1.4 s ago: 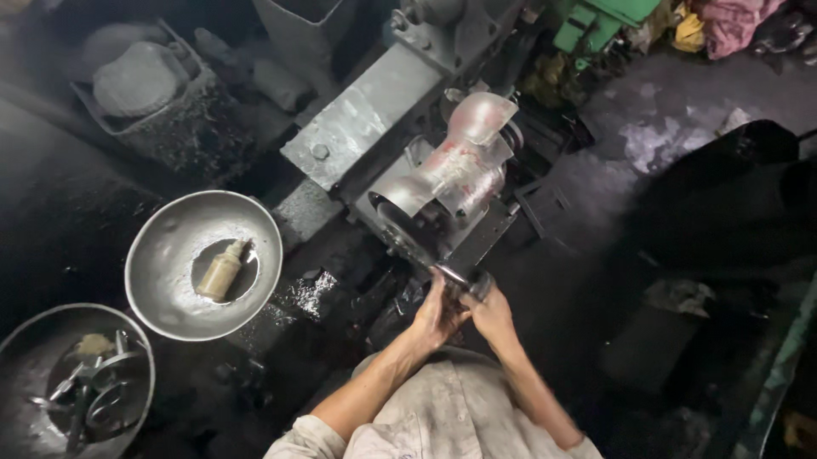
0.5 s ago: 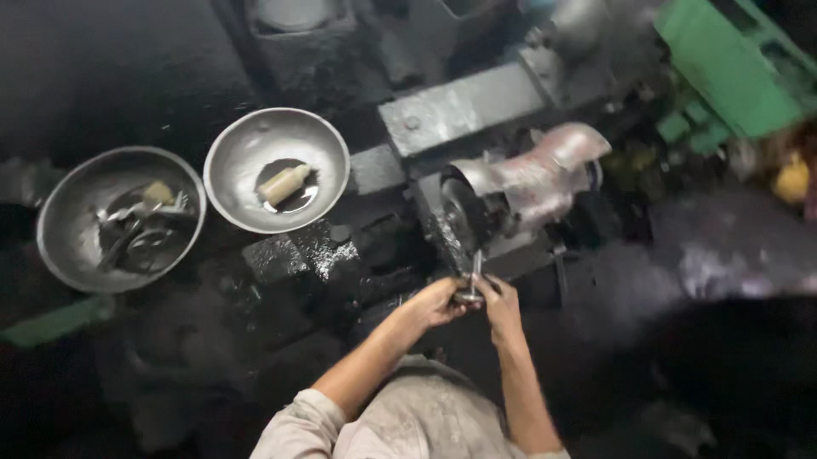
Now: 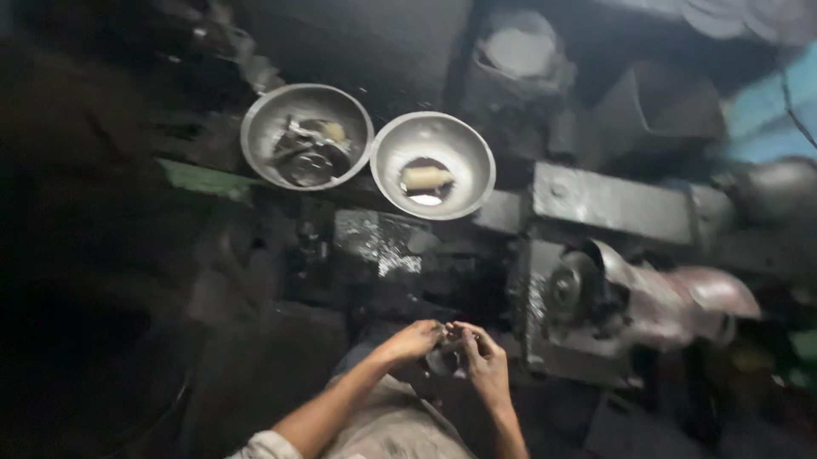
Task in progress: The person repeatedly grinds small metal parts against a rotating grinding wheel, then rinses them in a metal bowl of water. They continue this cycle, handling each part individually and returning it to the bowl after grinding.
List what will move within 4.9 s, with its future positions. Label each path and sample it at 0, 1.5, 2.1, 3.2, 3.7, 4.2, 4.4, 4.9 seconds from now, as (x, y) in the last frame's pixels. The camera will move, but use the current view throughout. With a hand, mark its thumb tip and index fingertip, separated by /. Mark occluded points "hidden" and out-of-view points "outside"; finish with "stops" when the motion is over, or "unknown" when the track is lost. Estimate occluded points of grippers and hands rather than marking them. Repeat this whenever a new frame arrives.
round metal plate with shaft: (444, 357) (230, 212) (285, 157) (314, 137) (299, 109) (299, 104) (294, 102) (308, 138)
black-handled brush with pale bristles: (319, 131) (335, 138) (358, 93) (322, 82) (300, 110) (311, 98) (318, 108) (342, 83)
left hand: (443, 331)/(445, 336) (210, 185)/(245, 179) (267, 132)/(291, 137) (300, 111)/(326, 115) (283, 92)/(303, 87) (282, 80)/(308, 75) (277, 85)/(299, 80) (299, 112)/(323, 118)
right hand: (464, 333)/(455, 325) (341, 152)/(348, 146) (343, 96)/(350, 92) (330, 99)/(324, 84) (306, 130)/(305, 111) (312, 125)/(310, 103) (337, 131)/(334, 114) (348, 99)/(350, 93)

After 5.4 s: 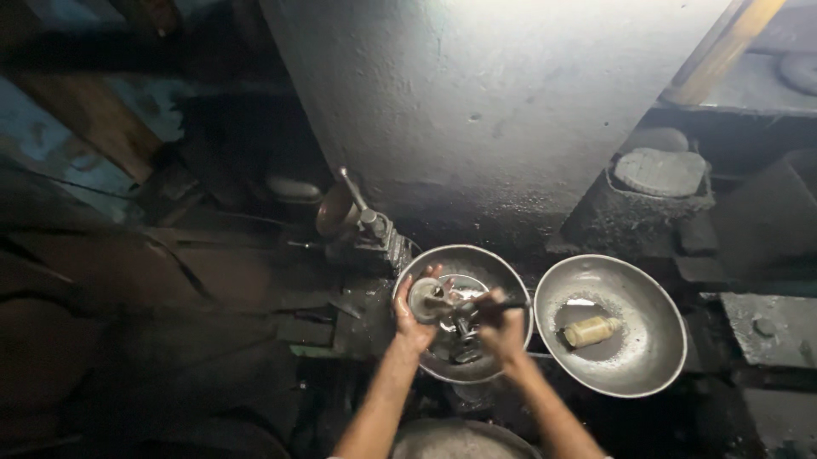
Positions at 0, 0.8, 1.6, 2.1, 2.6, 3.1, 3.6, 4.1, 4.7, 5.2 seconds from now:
small dark metal ring: hidden hidden hidden hidden (449, 305) (518, 362) (594, 457) outside outside outside
small dark metal part: hidden hidden hidden (418, 292) (427, 307) (444, 297) (571, 446) outside outside outside
left hand: (406, 278)/(430, 269) (444, 328)/(428, 299) (439, 298)/(425, 294) (428, 288)/(419, 288) (445, 308)/(446, 289) (459, 305)/(459, 290) (580, 453)/(593, 443) outside outside outside
right hand: (480, 311)/(474, 299) (494, 305)/(483, 299) (449, 315)/(450, 314) (461, 315)/(461, 312) (454, 315)/(452, 305) (510, 368)/(508, 357) (592, 455)/(593, 443) outside outside outside

